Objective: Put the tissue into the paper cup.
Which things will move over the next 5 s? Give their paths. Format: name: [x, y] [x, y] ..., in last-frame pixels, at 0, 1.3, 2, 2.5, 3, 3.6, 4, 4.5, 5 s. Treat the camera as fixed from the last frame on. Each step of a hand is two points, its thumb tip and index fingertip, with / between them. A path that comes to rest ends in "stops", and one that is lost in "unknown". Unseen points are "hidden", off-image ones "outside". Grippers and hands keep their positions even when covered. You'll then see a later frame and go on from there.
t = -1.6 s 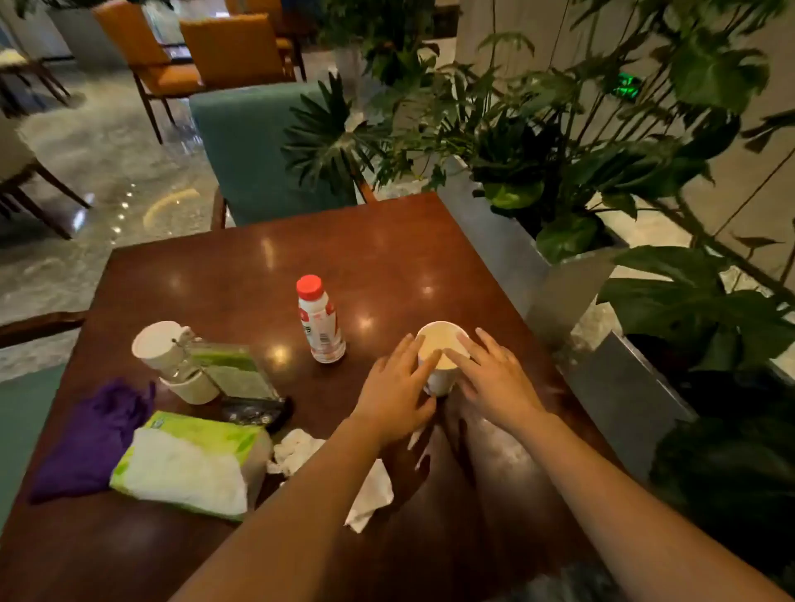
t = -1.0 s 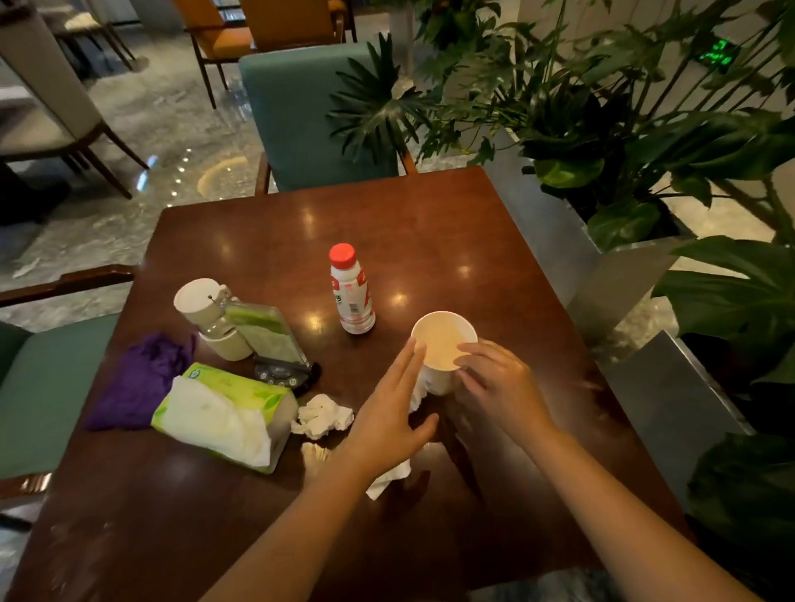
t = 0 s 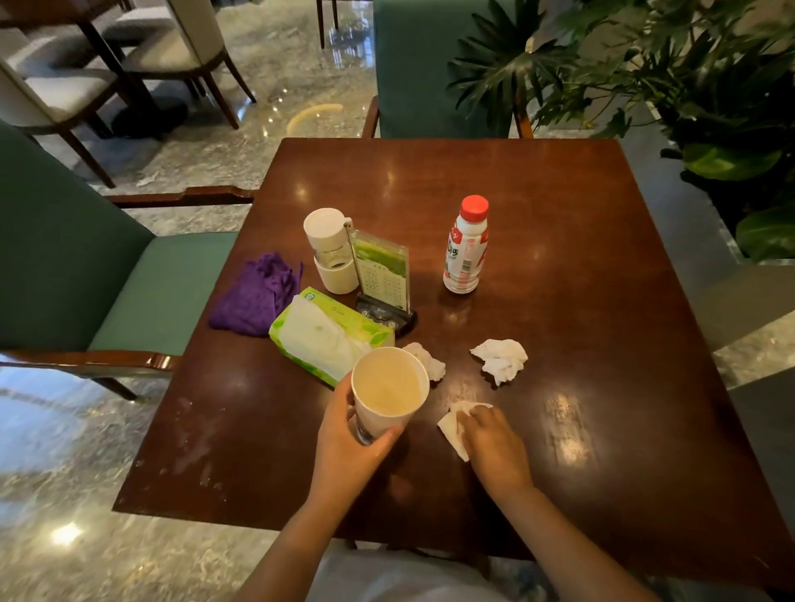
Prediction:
white paper cup: [388, 393] [416, 396] [412, 392] [398, 382] [381, 392] [356, 406] [369, 400] [371, 382] [378, 383]
flat white tissue: [457, 426] [410, 398] [405, 395] hidden hidden hidden hidden hidden hidden
crumpled white tissue: [501, 359] [491, 357] [471, 352] [393, 381] [379, 398] [358, 414] [370, 407] hidden hidden
crumpled white tissue: [425, 361] [425, 361] [425, 361] [425, 361] [425, 361] [408, 372] [435, 349] [379, 379] [379, 392]
left hand: [402, 430]/[366, 369] [426, 430]/[395, 371] [423, 426]/[389, 367] [412, 417]/[376, 363] [395, 426]/[360, 372] [376, 438]/[331, 388] [386, 433]/[345, 381] [396, 414]/[356, 360] [396, 418]/[356, 360]
right hand: [470, 454]/[462, 428] [486, 358]/[484, 339] [479, 352]/[478, 334] [401, 410]/[391, 396] [435, 358]/[430, 350] [417, 377]/[408, 365] [442, 362]/[438, 344] [384, 395]/[378, 375] [391, 398]/[380, 386]

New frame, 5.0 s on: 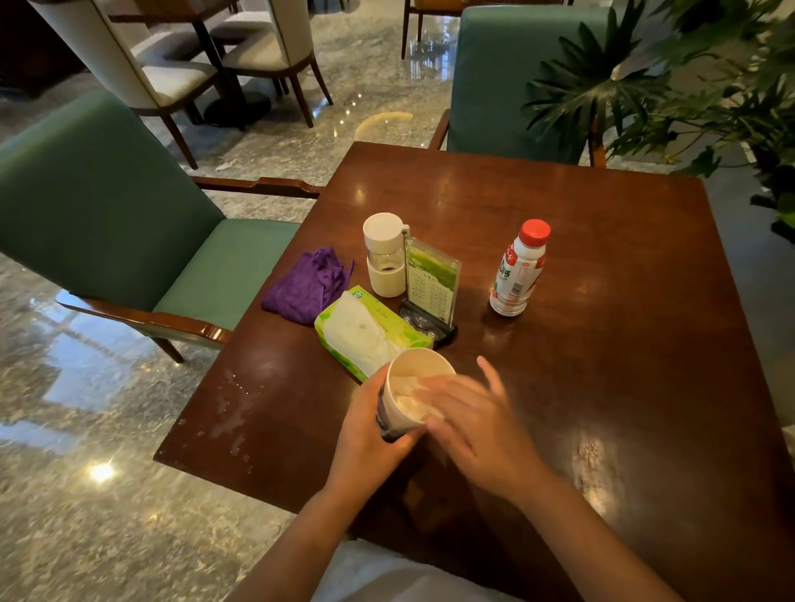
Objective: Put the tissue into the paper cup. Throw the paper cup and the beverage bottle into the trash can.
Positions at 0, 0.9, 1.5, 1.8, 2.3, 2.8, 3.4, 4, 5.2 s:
white paper cup: [412, 391] [432, 382] [323, 374] [146, 384] [31, 382] [93, 365] [201, 394] [237, 417] outside
red-capped beverage bottle: [519, 269] [522, 283] [400, 413] [186, 419] [37, 381] [95, 372] [205, 401] [243, 416] [6, 439]
left hand: [424, 429]/[395, 365] [455, 416]/[410, 356] [333, 423]/[275, 346] [140, 434]/[103, 355] [21, 409]/outside [77, 383]/[66, 343] [192, 397]/[192, 378] [223, 417]/[228, 399] [69, 364]/[89, 347]
right hand: [425, 408]/[414, 394] [534, 275]/[525, 243] [392, 415]/[373, 367] [193, 413]/[172, 372] [59, 375]/[35, 336] [99, 368]/[97, 343] [205, 403]/[207, 391] [233, 424]/[240, 411] [113, 383]/[129, 373]

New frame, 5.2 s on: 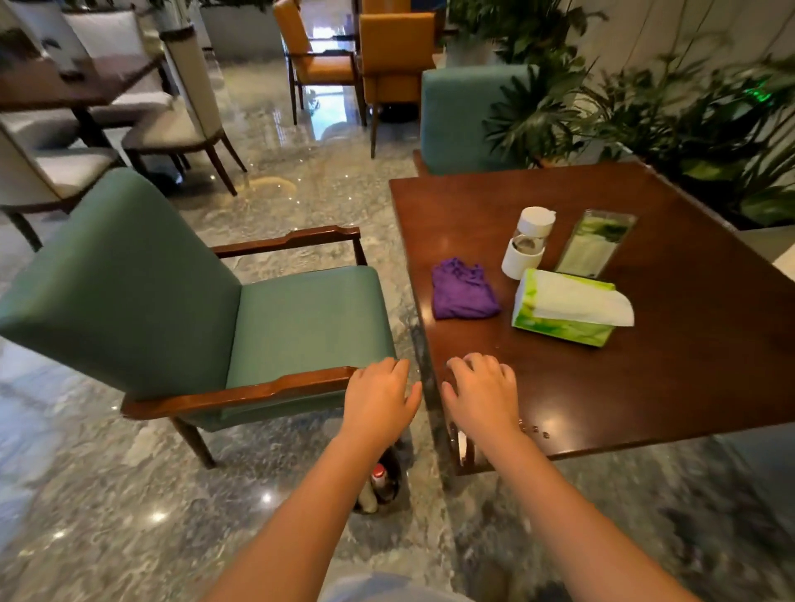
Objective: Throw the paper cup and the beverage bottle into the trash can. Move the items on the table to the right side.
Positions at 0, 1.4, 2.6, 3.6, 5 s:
green tissue pack: [569, 308] [569, 308] [669, 290] [737, 263] [730, 257]
acrylic menu stand with black base: [593, 246] [593, 246] [593, 246] [593, 246] [633, 257]
left hand: [420, 379]/[407, 367] [689, 356]/[635, 340] [674, 378]/[625, 360] [679, 371]/[626, 352] [673, 376]/[623, 357]
right hand: [447, 389]/[453, 376] [649, 299]/[634, 278] [723, 319]/[709, 281] [742, 302]/[741, 263] [664, 239]/[655, 218]

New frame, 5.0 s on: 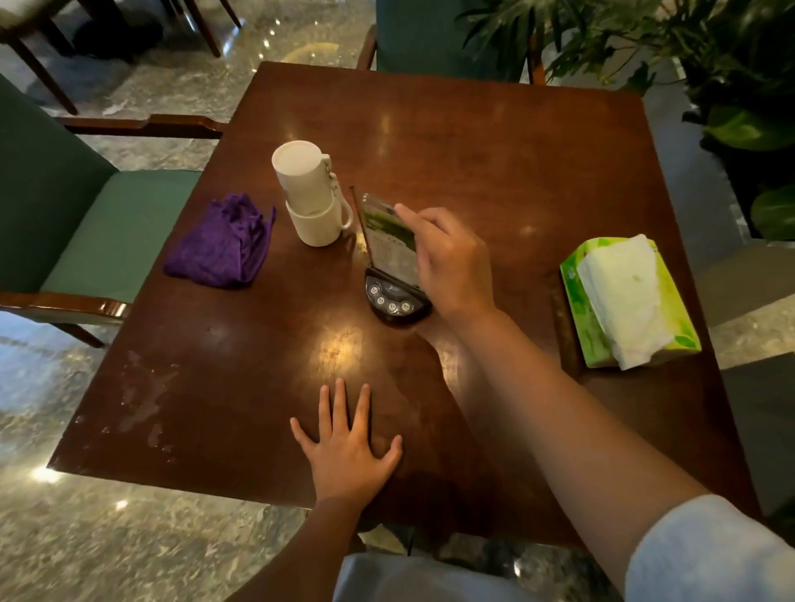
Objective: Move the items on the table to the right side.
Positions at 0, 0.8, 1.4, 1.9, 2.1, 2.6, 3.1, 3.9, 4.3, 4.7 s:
acrylic menu stand with black base: [393, 257] [628, 378] [642, 368] stops
white and glass tumbler: [311, 194] [311, 194] [311, 194] [311, 194] [311, 194] [307, 199] [458, 278] [532, 307] [541, 323] [541, 323]
left hand: [399, 435]/[364, 387] [398, 435]/[366, 386] [399, 436]/[365, 387] [399, 441]/[364, 390] [399, 440]/[364, 389] [399, 439]/[363, 389] [398, 435]/[363, 386] [399, 433]/[365, 384] [384, 418]/[361, 388] [278, 339]/[273, 326]
right hand: [425, 242]/[403, 202] [708, 391]/[709, 348] [474, 352]/[471, 318] [321, 237]/[301, 177] [301, 209]/[280, 156] [296, 197]/[276, 159] [459, 277]/[451, 229] [526, 312]/[555, 250] [446, 340]/[447, 311] [319, 323]/[317, 304]

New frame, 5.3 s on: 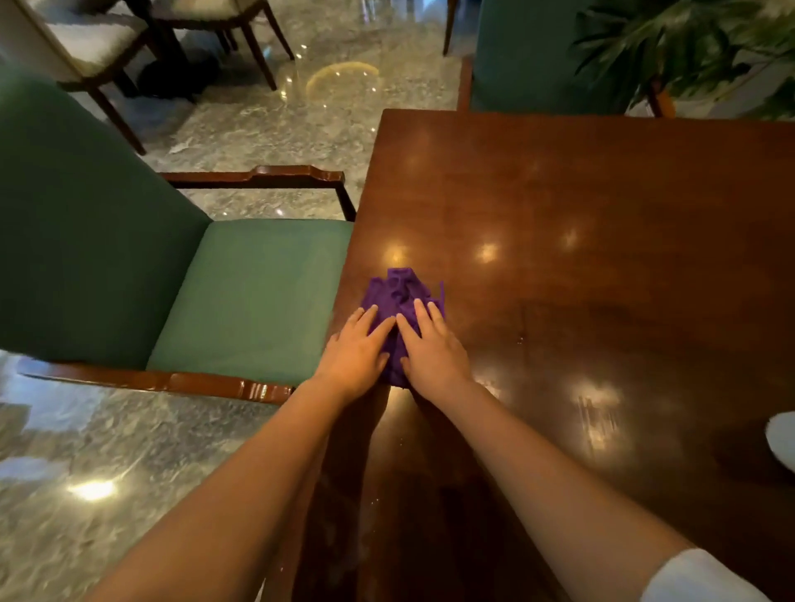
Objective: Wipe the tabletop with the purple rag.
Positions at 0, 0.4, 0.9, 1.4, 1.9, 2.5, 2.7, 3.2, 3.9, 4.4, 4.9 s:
purple rag: [400, 317] [402, 318] [555, 330] [554, 330] [432, 456] [443, 385] [384, 408] [471, 380] [333, 463] [418, 439] [407, 462]
left hand: [386, 353]/[390, 313] [392, 353]/[397, 333] [521, 316]/[516, 287] [411, 343]/[411, 309] [407, 345]/[410, 310] [372, 329]/[375, 297] [354, 312]/[354, 285] [305, 294]/[319, 277] [390, 281]/[405, 257] [394, 295]/[402, 265] [385, 344]/[393, 310]
right hand: [404, 348]/[402, 306] [418, 356]/[417, 350] [586, 317]/[586, 293] [509, 321]/[530, 281] [388, 463]/[406, 402] [413, 378]/[431, 332] [355, 406]/[357, 360] [445, 352]/[471, 320] [315, 478]/[291, 450] [438, 420]/[426, 386] [372, 466]/[367, 423]

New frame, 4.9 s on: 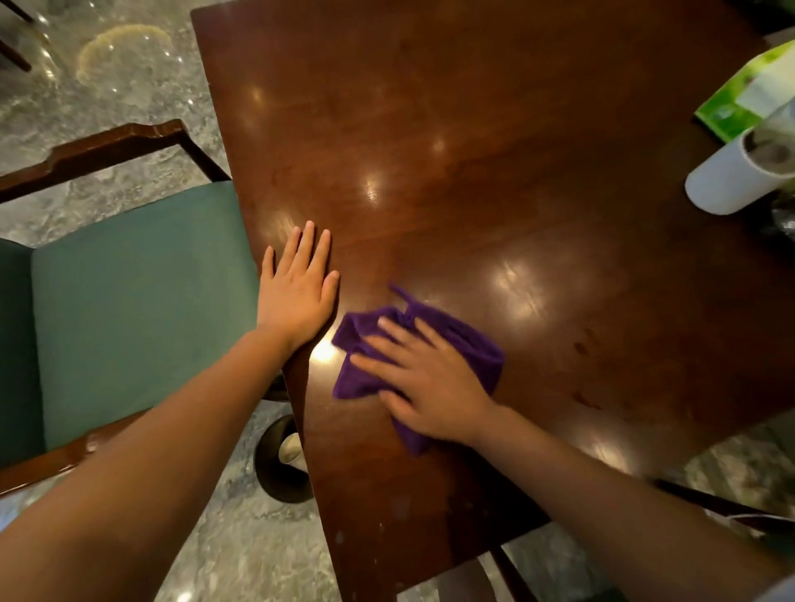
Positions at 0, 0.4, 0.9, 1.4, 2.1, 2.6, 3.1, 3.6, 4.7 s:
purple rag: [416, 369] [464, 470] [673, 380] [542, 436] outside [369, 436] [397, 532] [603, 416] [441, 404]
left hand: [333, 269]/[323, 230] [347, 297]/[338, 256] [350, 298]/[338, 255] [347, 295]/[339, 255] [345, 294]/[336, 253] [342, 289]/[335, 252] [338, 299]/[335, 259] [337, 297]/[337, 257] [434, 425]/[440, 382]
right hand: [383, 391]/[356, 353] [457, 463]/[456, 416] [663, 358]/[688, 321] [482, 437]/[510, 369] outside/[249, 544] [330, 448]/[323, 391] [380, 570]/[345, 515] [626, 411]/[620, 367] [463, 439]/[452, 405]

